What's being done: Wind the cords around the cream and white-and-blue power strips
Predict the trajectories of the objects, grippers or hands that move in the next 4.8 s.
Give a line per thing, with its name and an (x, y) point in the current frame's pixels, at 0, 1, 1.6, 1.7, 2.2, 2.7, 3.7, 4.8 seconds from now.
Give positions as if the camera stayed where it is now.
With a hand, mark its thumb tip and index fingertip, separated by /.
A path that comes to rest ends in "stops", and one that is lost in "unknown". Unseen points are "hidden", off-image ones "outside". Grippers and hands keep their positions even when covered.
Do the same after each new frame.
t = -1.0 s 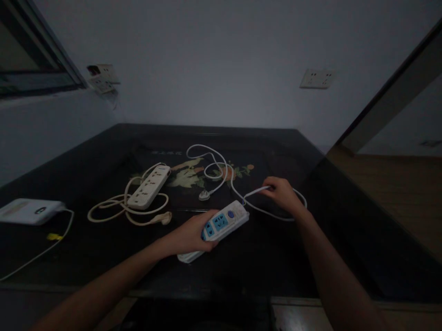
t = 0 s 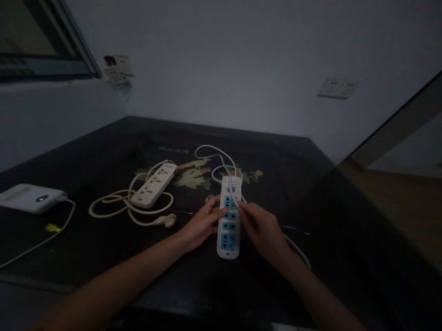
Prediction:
white-and-blue power strip with cord: (230, 217) (227, 207) (231, 209) (231, 209) (226, 202) (223, 200) (217, 196) (219, 193)
left hand: (228, 209)/(228, 202) (219, 199)/(226, 198) (225, 206)/(230, 197) (225, 206)/(229, 196) (217, 198)/(229, 199) (214, 196)/(226, 196) (219, 198)/(216, 192) (217, 197)/(223, 196)
right hand: (242, 214)/(232, 205) (242, 228)/(220, 206) (241, 223)/(222, 204) (240, 225)/(220, 206) (238, 225)/(224, 209) (234, 230)/(219, 214) (236, 230)/(219, 213) (242, 228)/(223, 213)

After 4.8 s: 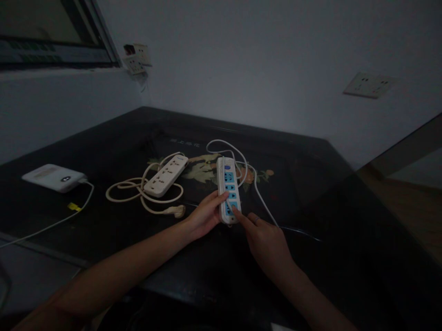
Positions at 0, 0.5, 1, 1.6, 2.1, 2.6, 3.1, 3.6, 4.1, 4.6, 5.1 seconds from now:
white-and-blue power strip with cord: (229, 189) (229, 187) (236, 187) (236, 191) (238, 193) (255, 217) (277, 268) (260, 234) (247, 207) (235, 189) (242, 197)
left hand: (228, 192)/(234, 192) (229, 192)/(235, 192) (235, 198)/(237, 191) (237, 198)/(238, 195) (238, 200)/(242, 196) (241, 235)/(258, 226) (252, 289)/(266, 268) (246, 245)/(247, 228) (236, 217)/(238, 195) (224, 199)/(223, 184) (233, 204)/(231, 198)
right hand: (252, 227)/(233, 210) (250, 222)/(238, 210) (269, 204)/(273, 214) (276, 214)/(277, 219) (275, 201)/(277, 208) (277, 228)/(284, 234) (268, 235)/(275, 231) (252, 213)/(259, 209) (272, 210)/(273, 220) (265, 210)/(259, 210) (241, 213)/(235, 200)

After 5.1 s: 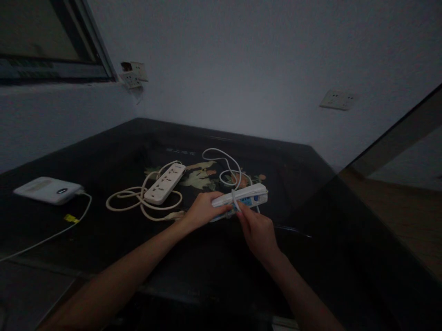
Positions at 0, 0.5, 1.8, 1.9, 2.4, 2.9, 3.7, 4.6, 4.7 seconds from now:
left hand: (231, 206)/(229, 202) (234, 215)/(236, 201) (233, 204)/(233, 201) (233, 202)/(234, 202) (230, 198)/(235, 200) (230, 198)/(234, 203) (237, 208)/(237, 203) stops
right hand: (239, 213)/(233, 202) (240, 218)/(231, 214) (241, 216)/(230, 209) (243, 213)/(232, 206) stops

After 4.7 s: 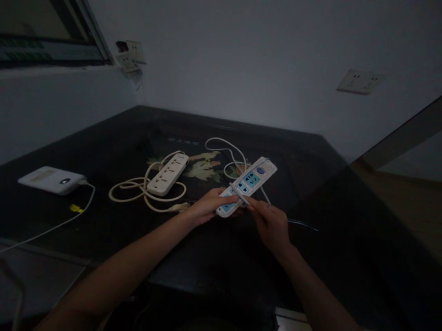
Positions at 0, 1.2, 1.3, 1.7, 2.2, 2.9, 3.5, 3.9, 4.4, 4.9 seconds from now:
white-and-blue power strip with cord: (247, 187) (246, 184) (245, 181) (250, 180) (260, 200) (245, 213) (250, 195) (246, 184) (239, 181) (241, 182)
left hand: (241, 199)/(241, 197) (239, 193)/(240, 193) (238, 192)/(239, 192) (233, 198)/(238, 194) (228, 217)/(239, 211) (234, 224)/(238, 206) (233, 210)/(238, 187) (232, 202)/(231, 181) (233, 193)/(230, 183) (233, 191)/(235, 188)
right hand: (251, 207)/(241, 197) (248, 208)/(250, 206) (250, 210)/(254, 214) (266, 212)/(269, 223) (274, 201)/(277, 208) (253, 209)/(256, 214) (249, 213)/(242, 203) (252, 209)/(246, 214) (250, 212)/(243, 218) (247, 210)/(241, 212)

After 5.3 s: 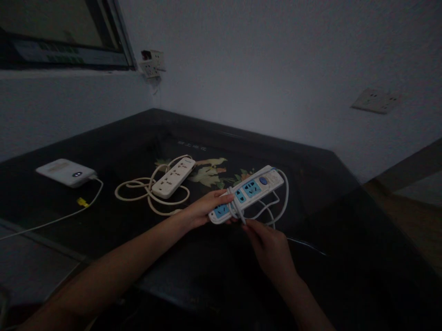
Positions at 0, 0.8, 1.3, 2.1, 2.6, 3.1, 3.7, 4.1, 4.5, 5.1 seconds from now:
white-and-blue power strip with cord: (245, 195) (261, 208) (272, 280) (253, 235) (244, 199) (239, 184) (243, 195) (227, 167) (225, 165) (217, 159)
left hand: (237, 197)/(241, 197) (225, 213)/(250, 215) (236, 270)/(255, 252) (243, 245)/(250, 222) (235, 213)/(237, 190) (230, 200)/(231, 176) (230, 209)/(235, 185) (220, 184)/(218, 161) (219, 179)/(215, 160) (211, 167)/(206, 154)
right hand: (246, 228)/(239, 227) (261, 245)/(266, 240) (260, 220)/(261, 222) (252, 195)/(250, 198) (253, 205)/(258, 211) (262, 210)/(263, 215) (278, 212)/(276, 217) (267, 236)/(264, 234) (248, 250)/(247, 234) (267, 261)/(272, 259)

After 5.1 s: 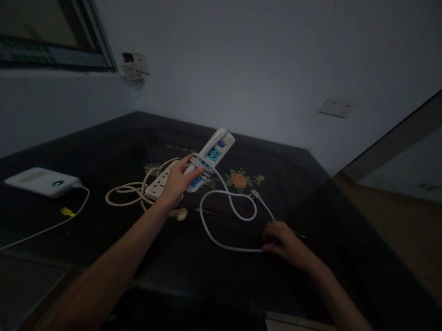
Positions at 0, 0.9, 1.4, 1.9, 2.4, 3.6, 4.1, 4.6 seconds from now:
white-and-blue power strip with cord: (209, 160) (242, 190) (242, 192) (241, 192) (241, 188) (256, 227) (249, 235) (236, 207)
left hand: (205, 167)/(199, 155) (232, 201)/(231, 181) (235, 206)/(235, 187) (234, 203)/(232, 183) (229, 195)/(234, 192) (232, 231)/(245, 220) (232, 248)/(240, 223) (222, 217)/(227, 195)
right hand: (258, 247)/(263, 244) (256, 200)/(251, 201) (243, 212)/(237, 210) (243, 217)/(233, 216) (247, 208)/(246, 225) (255, 204)/(261, 219) (259, 202)/(263, 212) (256, 210)/(243, 208)

